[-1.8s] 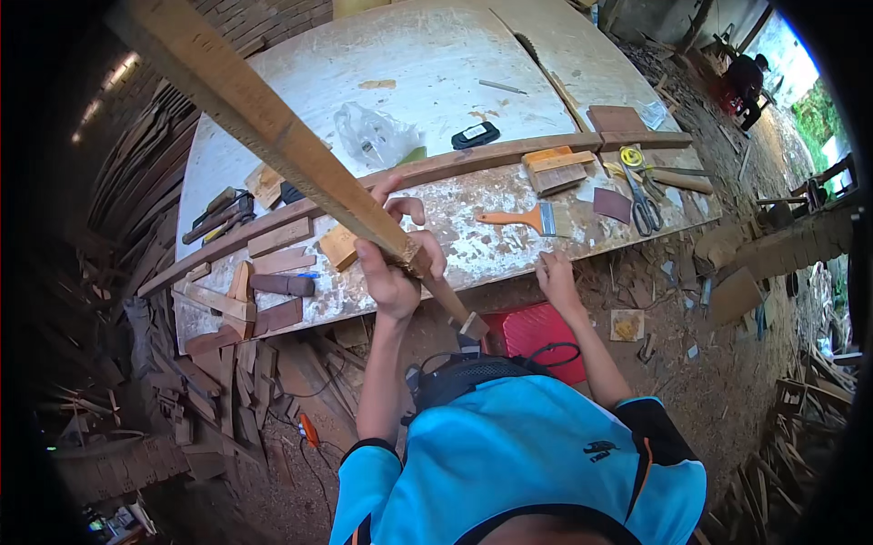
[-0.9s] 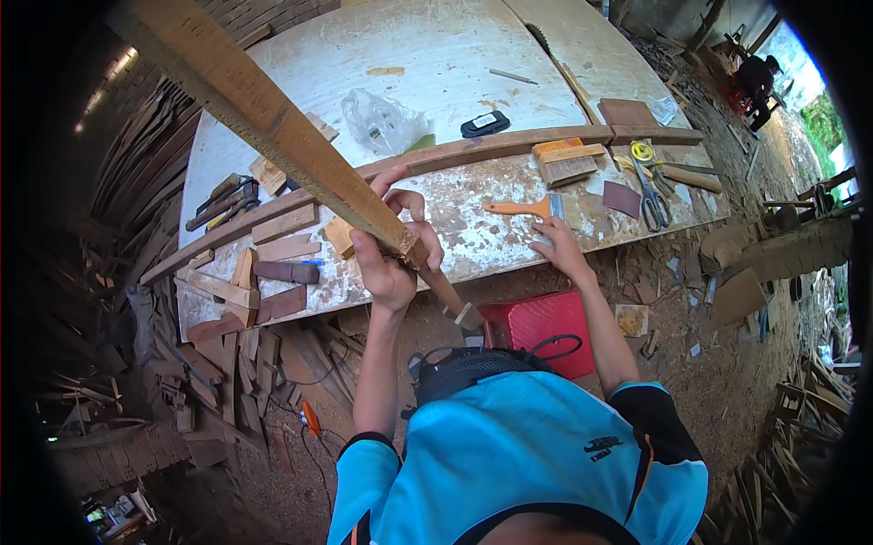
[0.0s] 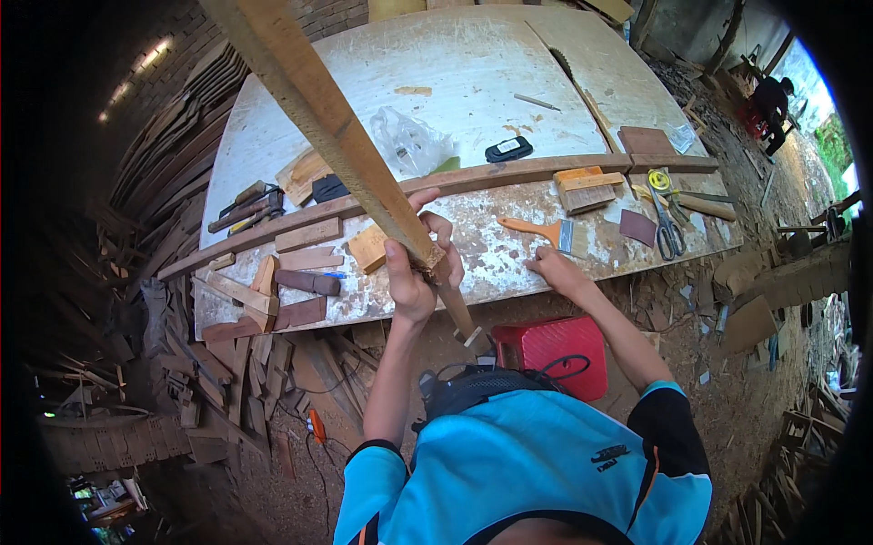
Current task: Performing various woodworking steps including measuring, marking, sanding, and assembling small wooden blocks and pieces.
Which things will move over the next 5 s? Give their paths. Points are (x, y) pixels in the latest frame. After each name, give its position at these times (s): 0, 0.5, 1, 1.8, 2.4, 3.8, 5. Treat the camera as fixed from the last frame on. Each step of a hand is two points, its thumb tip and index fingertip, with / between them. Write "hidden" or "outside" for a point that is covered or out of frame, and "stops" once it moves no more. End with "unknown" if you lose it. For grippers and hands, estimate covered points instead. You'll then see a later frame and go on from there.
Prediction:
long light wooden stick with forked end: (398, 218) (385, 220) (382, 230) (383, 224) (429, 277) (286, 452) (229, 337)
left hand: (376, 241)/(432, 192) (374, 247)/(428, 195) (373, 248)/(429, 195) (379, 240)/(444, 187) (442, 279)/(469, 252) (222, 451)/(239, 438) (155, 222)/(170, 241)
right hand: (537, 268)/(526, 263) (536, 266)/(536, 264) (454, 251)/(450, 238) (454, 263)/(440, 251) (519, 118)/(480, 122) (449, 380)/(449, 377) (404, 425)/(390, 402)

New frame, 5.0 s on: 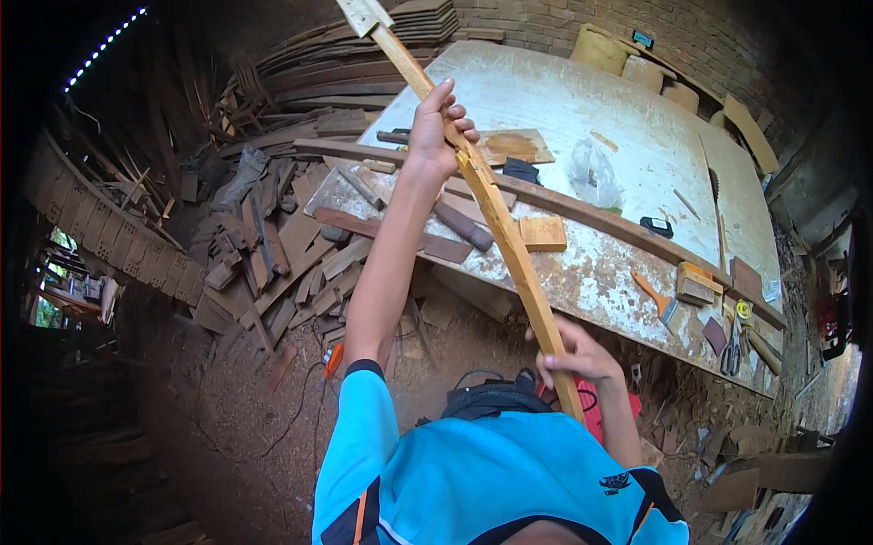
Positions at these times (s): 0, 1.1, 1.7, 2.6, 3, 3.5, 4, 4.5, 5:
long light wooden stick with forked end: (488, 198) (609, 94) (548, 105) (524, 115) (559, 98) (586, 131) stops
paintbrush with orange handle: (662, 301) (662, 301) (662, 301) (662, 301) (662, 301) (662, 301) (677, 275) (659, 271) (625, 260)
thick yellowish wooden block: (543, 234) (543, 234) (543, 234) (543, 234) (543, 234) (541, 238) (544, 239) (546, 235) (468, 263)
left hand: (447, 79)/(446, 102) (631, 360)/(634, 314) (575, 237)/(568, 227) (580, 198)/(571, 196) (638, 222)/(635, 211) (540, 256)/(538, 216) (543, 255)/(539, 217) (546, 255)/(541, 218) (478, 268)/(455, 245)
right hand: (544, 362)/(533, 343) (587, 119)/(593, 129) (528, 125)/(531, 129) (513, 141)/(514, 144) (612, 157)/(613, 154) (634, 220)/(632, 213) (667, 285)/(673, 280) (650, 269)/(649, 263) (623, 264)/(620, 259)

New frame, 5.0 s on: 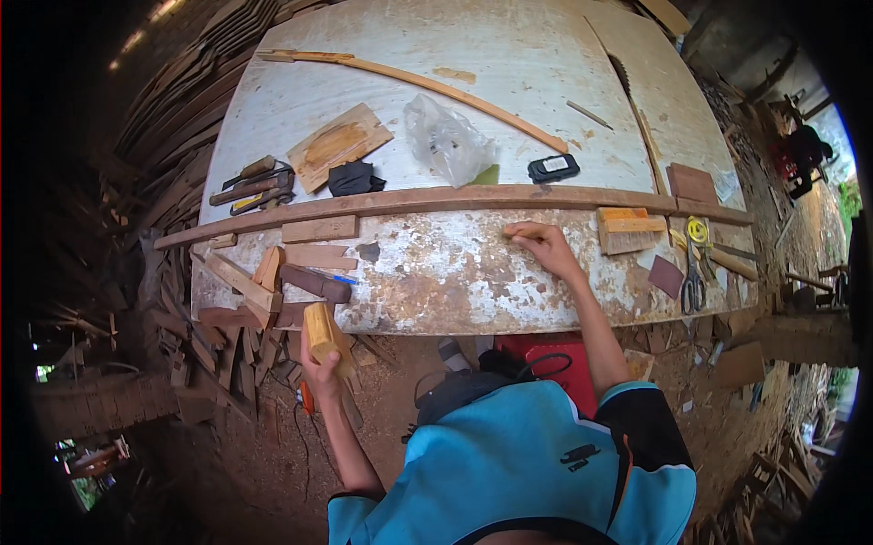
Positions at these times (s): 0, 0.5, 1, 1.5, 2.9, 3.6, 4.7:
paintbrush with orange handle: (518, 233) (539, 269) (496, 245) (408, 273) (543, 309) (528, 327) (618, 285)
thick yellowish wooden block: (327, 338) (315, 375) (312, 385) (308, 395) (399, 264) (410, 256) (394, 263)
left hand: (334, 350)/(311, 317) (313, 394)/(302, 365) unknown
right hand: (518, 240)/(512, 234) (517, 276)/(513, 263) (494, 251)/(480, 245) (408, 296)/(396, 295) (532, 322)/(528, 310) (518, 327)/(519, 318) (607, 293)/(606, 278)

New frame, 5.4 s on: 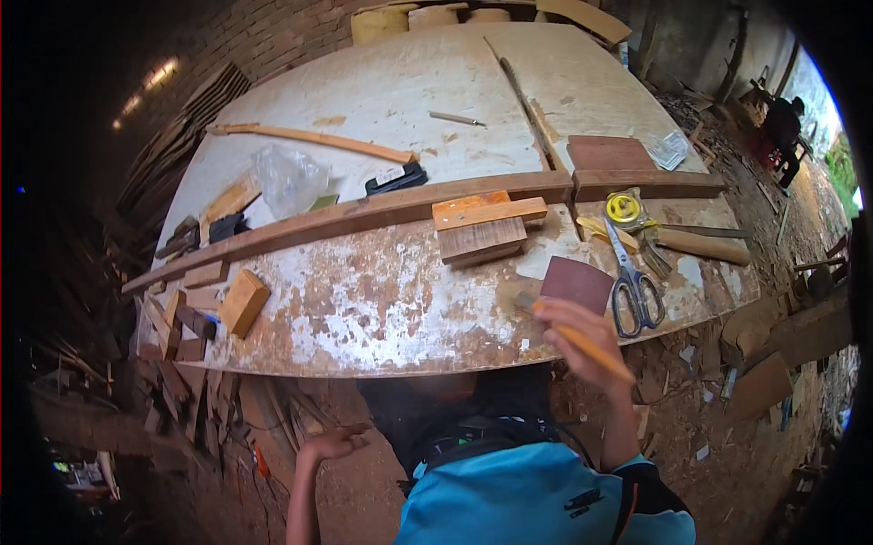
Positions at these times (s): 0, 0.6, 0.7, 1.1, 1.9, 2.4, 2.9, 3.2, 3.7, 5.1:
paintbrush with orange handle: (570, 334) (612, 296) (626, 268) (542, 244) (470, 258) (458, 223) (460, 257) (462, 250) (452, 241) (492, 242)
wooden jig of stacked blocks: (482, 228) (493, 217) (479, 225) (416, 198) (390, 201) (407, 208) (408, 211) (411, 212) (403, 210) (412, 249)
left hand: (366, 445)/(364, 428) (500, 253)/(494, 192) (492, 250)/(484, 187) (373, 191)/(415, 170) (371, 202)/(379, 168) (391, 195)/(390, 172) (394, 194)/(391, 177) (395, 194)/(388, 178) (364, 192)/(368, 185) (405, 227)/(412, 216)
right hand: (541, 341)/(531, 321) (589, 294)/(586, 268) (599, 268)/(597, 241) (505, 253)/(498, 222) (453, 264)/(447, 241) (437, 225)/(438, 216) (441, 253)/(441, 247) (442, 246)/(445, 239) (424, 238)/(426, 236) (460, 265)/(464, 231)

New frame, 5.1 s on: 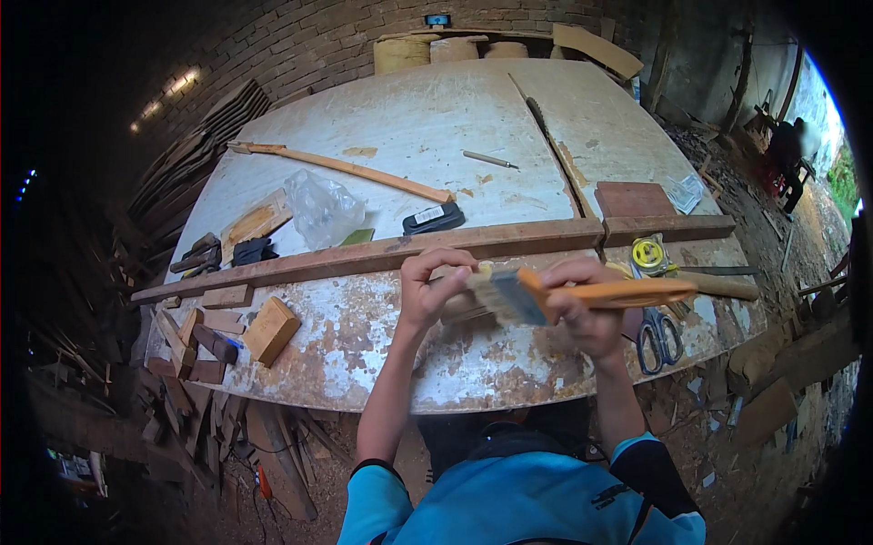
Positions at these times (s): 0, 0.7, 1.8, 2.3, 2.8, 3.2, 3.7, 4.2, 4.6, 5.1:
paintbrush with orange handle: (559, 296) (524, 321) (567, 267) (549, 267) (588, 304) (602, 354) (415, 417) (385, 444) (556, 253) (464, 275)
wooden jig of stacked blocks: (468, 293) (428, 288) (423, 287) (414, 284) (259, 434) (271, 478) (264, 482) (249, 470) (254, 451) (273, 376)
left hand: (463, 271)/(468, 260) (390, 238)/(404, 248) (377, 226)/(382, 227) (357, 228)/(365, 234) (190, 403)/(203, 407) (181, 455)/(197, 453) (174, 486)/(190, 480) (172, 483)/(187, 480) (171, 452)/(189, 453) (200, 347)/(202, 360)
right hand: (530, 316)/(534, 284) (502, 352)/(504, 339) (558, 280)/(555, 261) (543, 272)/(537, 260) (559, 320)/(555, 302) (575, 364)/(571, 348) (442, 417)/(437, 399) (414, 434)/(398, 422) (538, 259)/(532, 251) (454, 294)/(441, 281)

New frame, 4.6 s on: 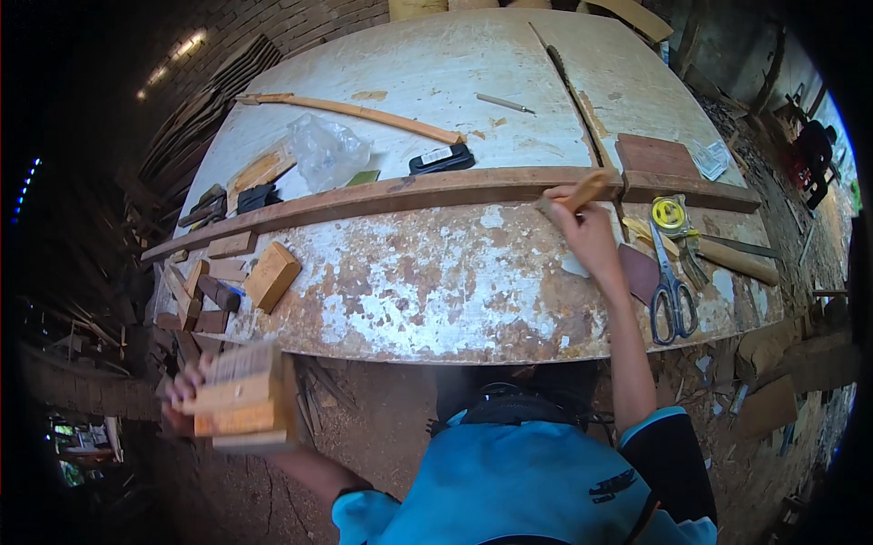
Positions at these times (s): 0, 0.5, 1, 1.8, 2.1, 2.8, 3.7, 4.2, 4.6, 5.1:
paintbrush with orange handle: (573, 200) (472, 216) (391, 199) (362, 289) (386, 374) (440, 295) (383, 369) (591, 364) (683, 308) (593, 200)
wooden jig of stacked blocks: (245, 398) (257, 318) (262, 344) (271, 327) (266, 324) (311, 244) (359, 259) (362, 271) stops
small maroon sandpaper with green back: (638, 272) (638, 272) (638, 272) (638, 272) (638, 272) (638, 272) (638, 272) (638, 272) (583, 225) (378, 186)
left hand: (166, 402)/(182, 402) (190, 291)/(192, 304) (240, 302)/(234, 317) (266, 300)/(261, 304) (265, 288)/(257, 295) (317, 243)/(303, 242) (357, 281)/(354, 264) (623, 297)/(643, 248) (565, 252)/(569, 193) (370, 210)/(379, 153)
right hand: (552, 204)/(547, 196) (461, 235)/(448, 221) (384, 221)/(371, 213) (358, 311)/(341, 312) (388, 364)/(366, 365) (448, 301)/(430, 291) (400, 364)/(392, 349) (583, 350)/(575, 329) (666, 306)/(667, 287) (589, 205)/(588, 189)

